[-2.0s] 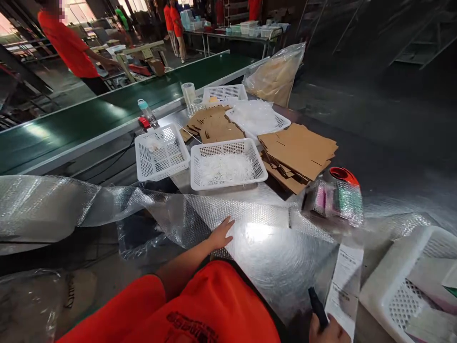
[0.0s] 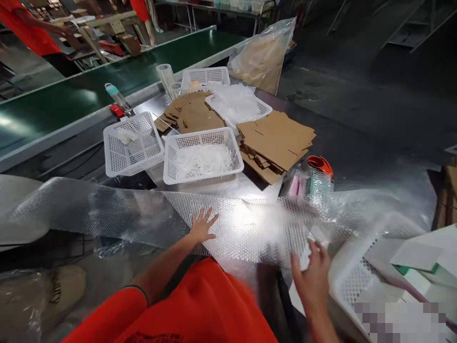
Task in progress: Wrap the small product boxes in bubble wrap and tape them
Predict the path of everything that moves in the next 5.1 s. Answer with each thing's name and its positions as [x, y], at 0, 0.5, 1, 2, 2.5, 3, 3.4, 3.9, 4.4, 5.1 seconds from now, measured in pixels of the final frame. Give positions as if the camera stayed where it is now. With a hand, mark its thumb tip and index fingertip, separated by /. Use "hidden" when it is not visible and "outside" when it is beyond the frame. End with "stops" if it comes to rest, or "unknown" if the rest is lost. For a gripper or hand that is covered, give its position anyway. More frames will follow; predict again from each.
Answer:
long bubble wrap strip: [228, 225] [212, 225] [207, 223] [195, 219] [194, 219] [194, 218] [197, 221] [199, 221] stops
black utility knife: [284, 295] [283, 291] [295, 286] [219, 227] [198, 217] [199, 215] [209, 216] [225, 219] [246, 223] [292, 244]
right hand: [289, 260]/[301, 248] [285, 304]/[290, 306] [292, 300]/[293, 303] [225, 230]/[230, 231] [200, 217]/[208, 220] [198, 216]/[205, 218] [208, 216]/[215, 218] [225, 220]/[231, 221] [247, 225]/[252, 226] [291, 246]/[295, 254]

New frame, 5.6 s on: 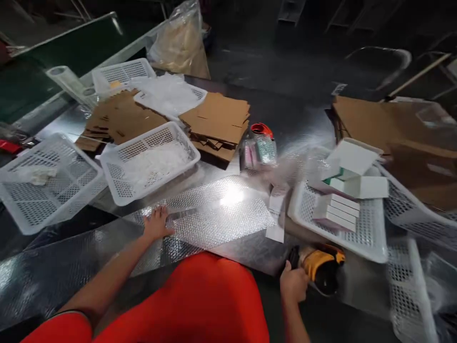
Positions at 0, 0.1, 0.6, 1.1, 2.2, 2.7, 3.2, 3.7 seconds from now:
long bubble wrap strip: [179, 224] [180, 222] [190, 225] [191, 225] [188, 223] [190, 221] [193, 225] [190, 227]
small pink product box: [334, 226] [334, 226] [338, 221] [336, 222] [235, 214] [233, 216] [237, 221] [237, 221]
left hand: [172, 229]/[167, 207] [172, 228]/[166, 207] [185, 228]/[180, 214] [194, 237]/[191, 222] [196, 241]/[203, 226] [195, 245]/[203, 227] [194, 247]/[198, 231] [200, 237]/[196, 229]
right hand: [292, 260]/[293, 267] [294, 258]/[297, 260] [342, 227]/[336, 224] [342, 226]/[341, 226] [234, 218]/[244, 209] [229, 224]/[236, 214] [344, 186]/[340, 183] [334, 179]/[333, 174]

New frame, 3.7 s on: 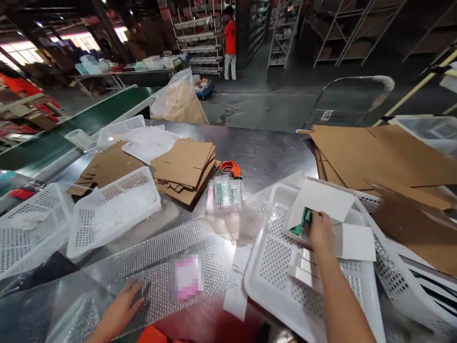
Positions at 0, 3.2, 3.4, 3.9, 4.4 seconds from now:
small green product box: [306, 220] [169, 285] [155, 293] [163, 291] [184, 276]
small green product box: hidden hidden [220, 297] [200, 284] [192, 271]
left hand: [142, 298]/[146, 285] [169, 274]/[168, 265] [160, 283]/[159, 275] [166, 291]/[165, 276] [183, 272]/[181, 262]

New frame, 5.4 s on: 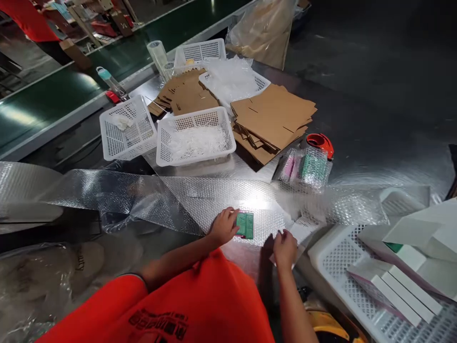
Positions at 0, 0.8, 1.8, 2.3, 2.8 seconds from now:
long bubble wrap strip: [211, 207] hidden [201, 205] stops
small pink product box: [243, 231] [243, 226] [244, 221] [243, 222] [241, 225]
left hand: [239, 227]/[240, 212] [240, 233]/[247, 229] [237, 219]/[239, 218] [241, 222]/[236, 224] [239, 217]/[231, 224]

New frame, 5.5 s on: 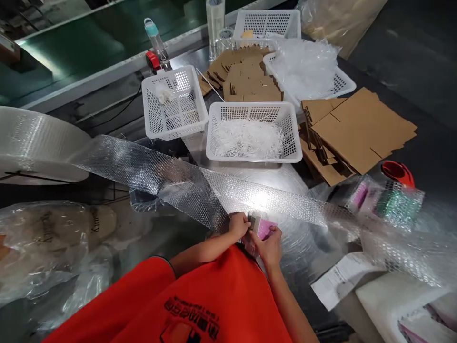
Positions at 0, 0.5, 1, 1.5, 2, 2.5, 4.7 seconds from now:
long bubble wrap strip: [214, 200] [213, 199] [226, 208] [218, 200] [216, 202] [219, 200] [202, 196]
black utility knife: [328, 334] [328, 334] [328, 334] [328, 334] [328, 334] [328, 334] [303, 271]
small pink product box: [265, 230] [258, 229] [274, 239] [253, 228] [248, 227] [249, 223] [259, 228]
small green product box: hidden hidden [293, 240] [259, 229] hidden hidden [268, 232]
right hand: [251, 230]/[268, 227] [256, 235]/[273, 231] [275, 240]/[294, 239] [253, 234]/[264, 228] [249, 230]/[260, 227] [250, 228]/[261, 226] [288, 265]/[292, 258]

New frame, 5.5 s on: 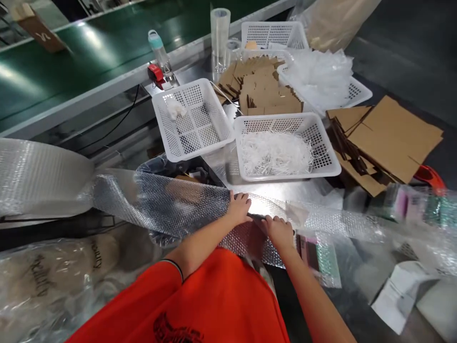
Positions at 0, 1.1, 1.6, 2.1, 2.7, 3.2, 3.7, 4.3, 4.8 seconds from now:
long bubble wrap strip: [228, 217] [237, 221] [236, 221] [249, 225] [260, 215] [248, 218] stops
black utility knife: [261, 218] [315, 225] [326, 228] [356, 244] [370, 269] [323, 224] [345, 261] [374, 310] [376, 335]
left hand: [252, 220]/[252, 201] [253, 222]/[255, 203] [252, 221]/[254, 201] [312, 212]/[293, 204] [307, 208]/[319, 195] [279, 230]/[282, 208] [280, 232]/[278, 202] [284, 223]/[294, 222] [284, 215]/[287, 201]
right hand: [264, 221]/[268, 222] [305, 225]/[308, 226] [319, 228]/[321, 230] [351, 246]/[345, 245] [366, 272]/[356, 266] [312, 223]/[314, 226] unknown

